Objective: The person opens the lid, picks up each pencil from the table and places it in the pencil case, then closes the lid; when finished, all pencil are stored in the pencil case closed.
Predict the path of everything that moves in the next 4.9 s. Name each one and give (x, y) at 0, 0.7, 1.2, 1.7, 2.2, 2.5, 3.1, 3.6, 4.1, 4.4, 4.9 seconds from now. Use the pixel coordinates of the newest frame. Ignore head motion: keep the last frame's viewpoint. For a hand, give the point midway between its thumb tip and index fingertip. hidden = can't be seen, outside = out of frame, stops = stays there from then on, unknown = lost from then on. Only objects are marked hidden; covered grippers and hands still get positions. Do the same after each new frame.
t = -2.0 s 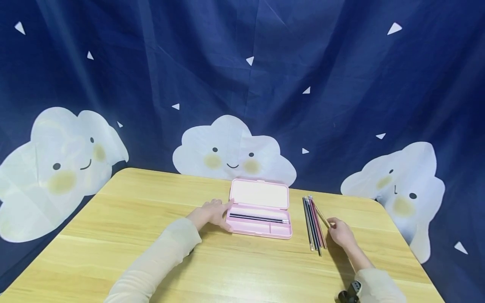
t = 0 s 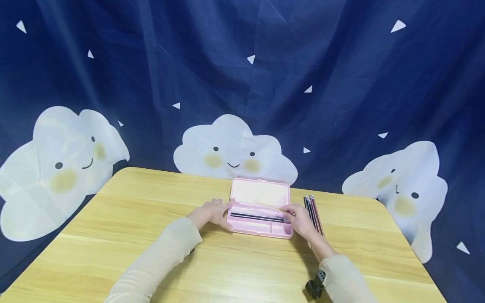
yellow pencil: (276, 208) (264, 212) (260, 213) stops
right hand: (281, 213) (264, 214) (259, 215) (259, 215) (262, 214) (270, 213) (290, 211) (306, 212) (318, 216) (319, 221) (324, 224)

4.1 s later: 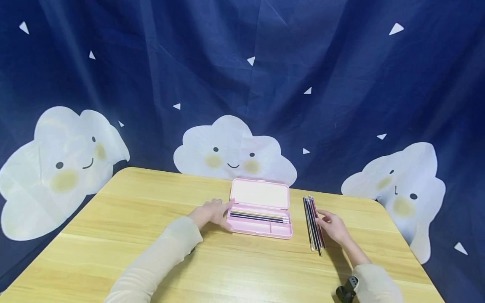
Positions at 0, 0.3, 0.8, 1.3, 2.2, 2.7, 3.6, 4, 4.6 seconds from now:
pink-red striped pencil: (318, 222) (319, 222) (323, 223) (325, 220) (305, 208) (292, 206) (270, 209) (263, 210) (260, 212)
right hand: (317, 217) (319, 221) (323, 224) (328, 221) (308, 209) (293, 209) (273, 212) (267, 213) (263, 213)

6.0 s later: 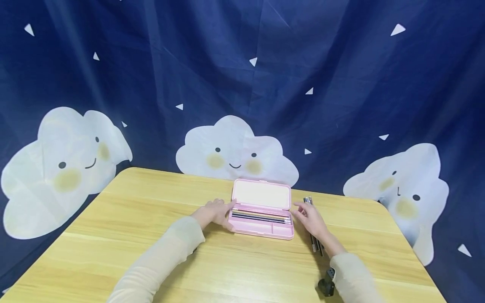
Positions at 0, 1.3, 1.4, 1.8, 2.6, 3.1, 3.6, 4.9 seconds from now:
red pencil: hidden (320, 223) (320, 223) (323, 219) (292, 209) (267, 211) (261, 214) (261, 215)
right hand: (293, 209) (319, 222) (319, 222) (324, 219) (291, 210) (269, 216) (263, 220) (276, 214)

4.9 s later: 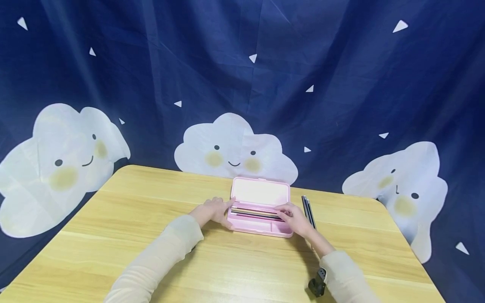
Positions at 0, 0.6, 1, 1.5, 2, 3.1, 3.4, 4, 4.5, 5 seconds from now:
black pencil: (311, 217) (311, 217) (311, 217) (316, 227) (322, 228) (317, 214) (310, 210) (287, 208) (269, 213) (262, 213)
right hand: (275, 213) (290, 214) (303, 216) (313, 221) (319, 223) (318, 213) (307, 207) (283, 208) (266, 214) (260, 215)

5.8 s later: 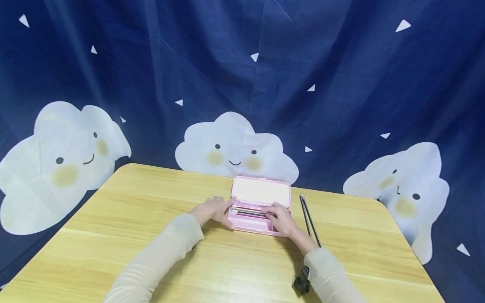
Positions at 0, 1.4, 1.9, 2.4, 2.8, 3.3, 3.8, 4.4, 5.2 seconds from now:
blue pencil: (311, 221) (311, 221) (312, 222) (317, 222) (317, 221) (316, 220) (313, 211) (295, 208) (274, 210)
right hand: (263, 215) (293, 215) (308, 220) (314, 222) (316, 223) (318, 224) (316, 215) (294, 210) (273, 212)

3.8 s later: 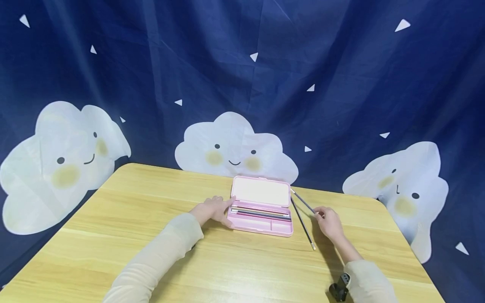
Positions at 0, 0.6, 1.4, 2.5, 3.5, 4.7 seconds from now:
blue pencil: (312, 210) (294, 207) (274, 209) (261, 211) stops
right hand: (315, 214) (294, 210) (273, 212) (264, 212) (267, 210) (298, 215)

